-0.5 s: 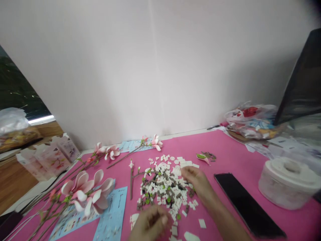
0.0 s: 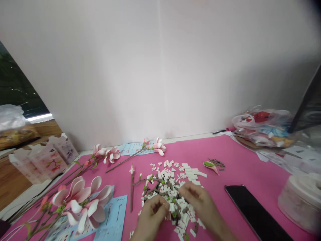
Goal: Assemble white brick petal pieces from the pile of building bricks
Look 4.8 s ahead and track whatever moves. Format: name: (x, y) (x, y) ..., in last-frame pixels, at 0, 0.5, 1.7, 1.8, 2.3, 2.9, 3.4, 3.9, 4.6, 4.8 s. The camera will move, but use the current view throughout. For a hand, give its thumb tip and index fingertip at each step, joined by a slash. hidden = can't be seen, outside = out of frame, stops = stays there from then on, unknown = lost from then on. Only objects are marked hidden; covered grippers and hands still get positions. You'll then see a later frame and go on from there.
white brick petal assembly: hidden hidden (169, 214) (167, 212) (165, 210) (168, 211) (169, 214) (169, 226) (147, 201) (148, 203)
left hand: (170, 200)/(166, 211) (171, 214)/(164, 225) (167, 206)/(169, 228) (166, 205)/(169, 227) (168, 209)/(169, 225) (169, 211)/(173, 214) (167, 213)/(170, 223) (170, 225)/(168, 239) (146, 197)/(143, 211) (147, 198)/(144, 212)

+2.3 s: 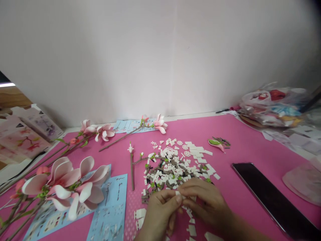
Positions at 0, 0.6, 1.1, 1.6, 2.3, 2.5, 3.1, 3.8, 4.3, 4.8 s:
white brick petal assembly: (178, 193) (181, 194) (181, 196) (184, 211) (155, 185) (157, 187) (160, 187) (161, 186) (176, 193) (177, 193)
left hand: (183, 194)/(182, 208) (183, 195)/(184, 196) (179, 196)/(182, 205) (185, 209)/(181, 222) (154, 180)/(151, 196) (155, 181)/(153, 197) (157, 181)/(158, 198) (158, 180)/(159, 199) (179, 188)/(177, 199) (181, 191)/(178, 198)
right hand: (183, 200)/(180, 196) (185, 196)/(188, 199) (185, 196)/(188, 201) (186, 208)/(192, 213) (204, 169)/(201, 170) (201, 183)/(196, 186) (195, 181)/(194, 186) (202, 188)/(197, 192) (201, 191)/(195, 194) (199, 188)/(196, 192)

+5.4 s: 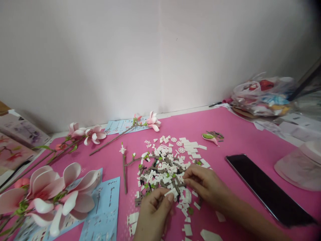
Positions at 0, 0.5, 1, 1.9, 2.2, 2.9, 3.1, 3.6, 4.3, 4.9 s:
white brick petal assembly: (171, 193) (172, 194) (173, 200) (171, 199) (159, 189) (160, 190) (161, 190) (166, 190) (165, 191) (163, 190)
small white brick: (183, 179) (181, 194) (180, 199) hidden hidden hidden hidden hidden hidden hidden
left hand: (175, 190)/(175, 200) (175, 192)/(175, 204) (180, 201)/(177, 207) (180, 197)/(177, 205) (165, 184)/(164, 199) (165, 185)/(164, 199) (167, 186)/(166, 200) (170, 189)/(170, 199) (170, 188)/(168, 198) (167, 186)/(168, 194)
right hand: (186, 178)/(187, 183) (181, 195)/(181, 194) (181, 200)/(183, 198) (184, 185)/(189, 195) (196, 186)/(193, 190) (195, 197)/(186, 202) (191, 185)/(187, 193) (186, 178)/(189, 186) (198, 183)/(195, 187) (195, 188)/(188, 188)

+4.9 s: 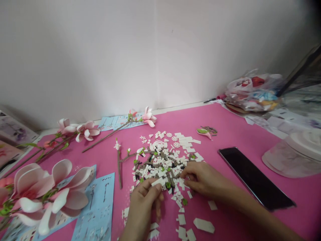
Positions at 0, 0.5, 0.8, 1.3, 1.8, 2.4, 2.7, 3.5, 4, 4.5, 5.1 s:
white brick petal assembly: (158, 183) (158, 183) (157, 183) (158, 182) (159, 183) (161, 183) (163, 187) (167, 194) (167, 201) (173, 195) (154, 186)
small white tile: hidden hidden hidden hidden hidden (174, 175) (177, 186) (172, 192) hidden hidden hidden
left hand: (162, 179)/(162, 187) (162, 181)/(162, 188) (162, 180)/(162, 187) (162, 180)/(162, 188) (163, 180)/(163, 189) (166, 181)/(165, 192) (170, 185)/(167, 194) (175, 191)/(171, 200) (174, 197)/(169, 207) (170, 191)/(168, 209) (161, 179)/(157, 189)
right hand: (190, 179)/(183, 181) (189, 186)/(183, 194) (187, 191)/(182, 198) (181, 189)/(181, 192) (179, 186)/(180, 192) (178, 177)/(174, 177) (177, 185)/(178, 185) (173, 192)/(177, 193) (174, 197)/(180, 201) (176, 193)/(183, 201) (178, 187)/(179, 193)

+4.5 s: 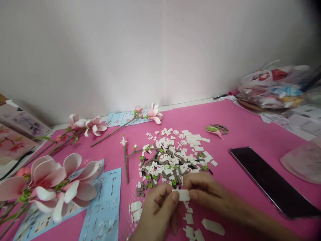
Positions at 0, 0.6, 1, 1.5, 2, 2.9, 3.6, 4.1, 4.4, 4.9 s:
white brick petal assembly: (182, 195) (162, 184) (160, 179) (162, 177) (169, 185) (181, 194) (176, 201) (154, 173) (152, 173) (151, 174)
left hand: (179, 190)/(177, 208) (169, 178)/(165, 187) (166, 175)/(163, 180) (167, 177)/(166, 173) (171, 182)/(174, 175) (182, 193)/(187, 198) (184, 195)/(184, 208) (158, 171)/(159, 187) (150, 167)/(155, 183) (151, 169)/(160, 183)
right hand: (185, 192)/(192, 201) (187, 187)/(188, 193) (193, 199)/(190, 207) (193, 208)/(194, 217) (194, 188)/(192, 192) (187, 190)/(186, 188) (187, 196)/(186, 200) (193, 167)/(193, 168) (192, 181)/(187, 186) (194, 182)/(187, 188)

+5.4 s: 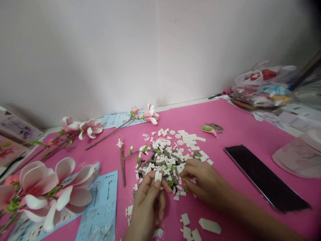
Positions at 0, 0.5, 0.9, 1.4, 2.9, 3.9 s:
white brick petal assembly: (159, 177) (155, 176) (154, 176) (147, 172) (155, 177) (171, 193)
left hand: (161, 176)/(167, 187) (156, 174)/(161, 189) (155, 174)/(160, 188) (148, 171)/(151, 185) (158, 175)/(161, 187) (182, 192)/(178, 197)
right hand: (186, 178)/(184, 184) (184, 177)/(183, 178) (184, 176)/(181, 176) (185, 179)/(182, 186) (178, 179)/(177, 184) (179, 189)/(182, 193)

